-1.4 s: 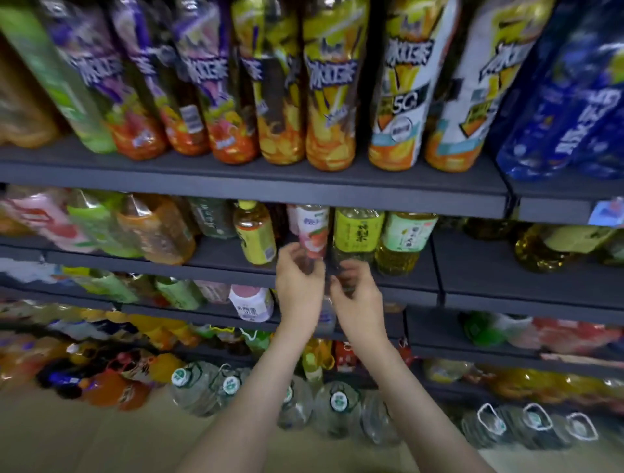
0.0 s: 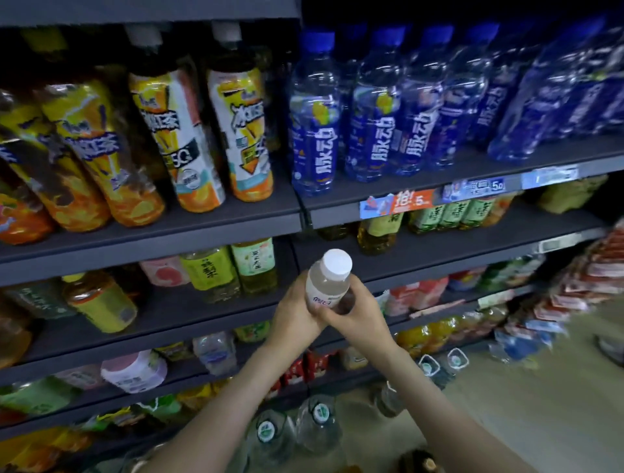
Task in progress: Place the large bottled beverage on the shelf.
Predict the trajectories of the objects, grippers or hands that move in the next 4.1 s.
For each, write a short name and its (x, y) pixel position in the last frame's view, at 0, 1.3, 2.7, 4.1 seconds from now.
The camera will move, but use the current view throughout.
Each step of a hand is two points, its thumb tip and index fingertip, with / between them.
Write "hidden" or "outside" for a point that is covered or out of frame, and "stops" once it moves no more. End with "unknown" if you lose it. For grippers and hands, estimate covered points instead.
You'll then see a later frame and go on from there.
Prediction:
slim peach drink bottle with white cap: (327, 285) (449, 287) (523, 199) hidden
left hand: (339, 302)/(319, 266) (456, 299)/(445, 282) (514, 215)/(497, 201) (217, 324)/(204, 316)
right hand: (312, 303)/(325, 274) (439, 284)/(435, 278) (518, 206)/(531, 188) (233, 314)/(240, 294)

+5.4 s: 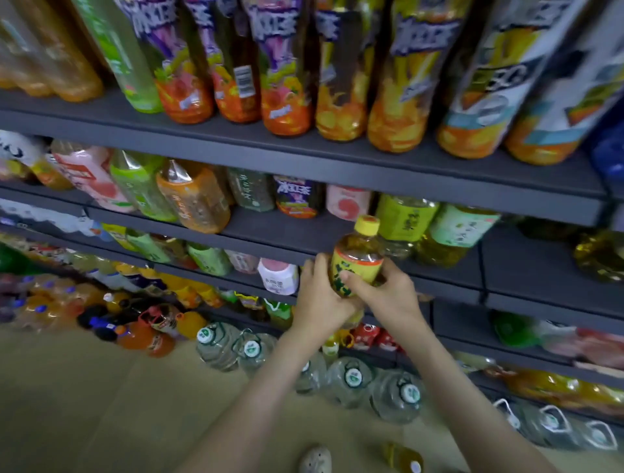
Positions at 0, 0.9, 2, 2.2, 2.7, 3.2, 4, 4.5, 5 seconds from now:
small yellow-label tea bottle: (356, 263) outside outside outside outside stops
left hand: (367, 291)/(341, 271) outside outside outside outside (602, 343)/(595, 323) outside/(496, 465) outside outside
right hand: (343, 274)/(354, 261) outside outside outside outside (603, 346)/(610, 336) outside outside outside

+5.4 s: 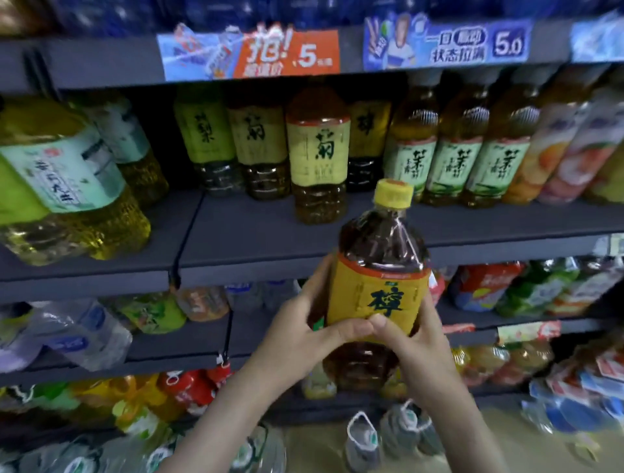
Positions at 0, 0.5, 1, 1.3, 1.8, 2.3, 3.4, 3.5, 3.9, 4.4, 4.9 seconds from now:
large dark lemon tea bottle: (376, 293) (402, 165) (381, 157) (376, 165) stops
large amber chrysanthemum tea bottle: hidden hidden hidden hidden outside outside (250, 222) (246, 203) (259, 177) (250, 170) (250, 170)
left hand: (377, 326)/(346, 255) (397, 183)/(381, 142) (360, 186)/(324, 148) (424, 310)/(418, 289) outside outside (276, 278)/(248, 221) (268, 249)/(246, 198) (264, 198)/(241, 151) (238, 225)/(221, 191) outside
right hand: (364, 329)/(384, 270) (388, 186)/(409, 148) (373, 197)/(404, 165) (430, 299)/(438, 286) outside outside (235, 256)/(265, 171) (235, 239)/(262, 164) (255, 214)/(293, 167) (261, 233)/(286, 206) outside

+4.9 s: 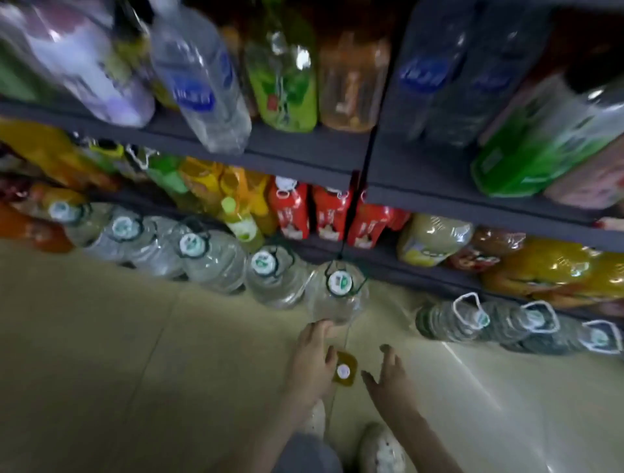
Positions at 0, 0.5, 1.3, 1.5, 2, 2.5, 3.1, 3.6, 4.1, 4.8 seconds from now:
large jasmine tea bottle with mint label: (343, 369) (337, 365) (490, 117) hidden hidden outside outside stops
left hand: (334, 343)/(331, 318) (321, 378)/(326, 349) outside unknown
right hand: (365, 370)/(380, 345) (332, 371)/(336, 354) unknown

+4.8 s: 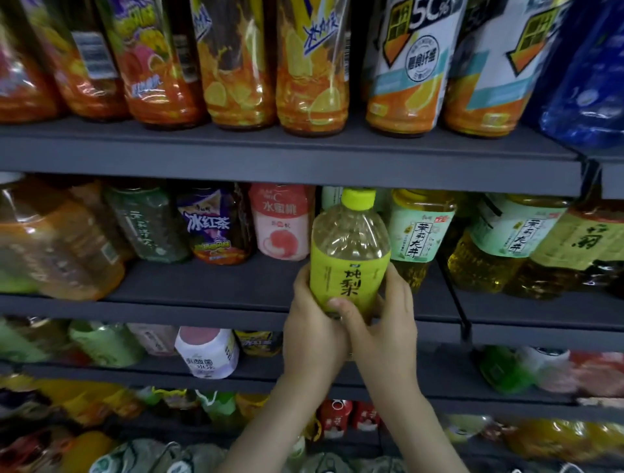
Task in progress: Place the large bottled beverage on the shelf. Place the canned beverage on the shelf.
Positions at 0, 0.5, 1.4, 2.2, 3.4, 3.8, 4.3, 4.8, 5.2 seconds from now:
large pear drink bottle with lime label: (348, 268) (350, 237) (319, 250) stops
left hand: (353, 294)/(313, 257) (373, 266)/(317, 230) (36, 283)/outside outside outside outside unknown
right hand: (331, 298)/(374, 255) (366, 281)/(374, 259) (109, 301)/(136, 272) outside outside outside unknown

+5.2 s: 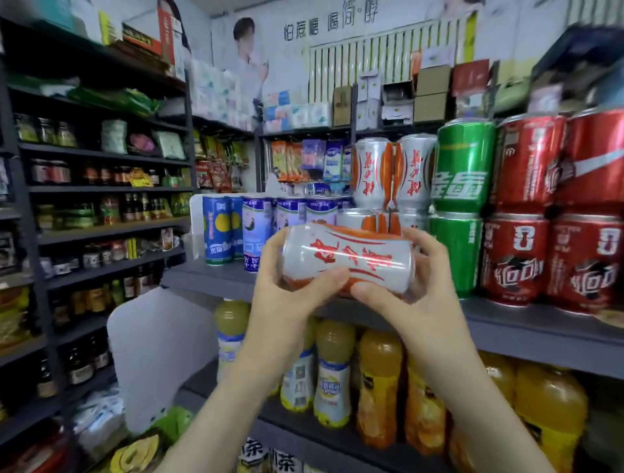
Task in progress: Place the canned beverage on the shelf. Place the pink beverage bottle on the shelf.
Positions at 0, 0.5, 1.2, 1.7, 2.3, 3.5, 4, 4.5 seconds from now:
white and orange drink can: (348, 260) (391, 251) (395, 249) (382, 254) hidden hidden hidden hidden
left hand: (347, 281)/(316, 232) (380, 273)/(371, 229) (375, 267)/(367, 219) (314, 394)/(320, 370) outside outside outside unknown
right hand: (347, 298)/(388, 228) (371, 244)/(411, 194) (405, 269)/(418, 231) (327, 386)/(330, 364) outside outside outside unknown

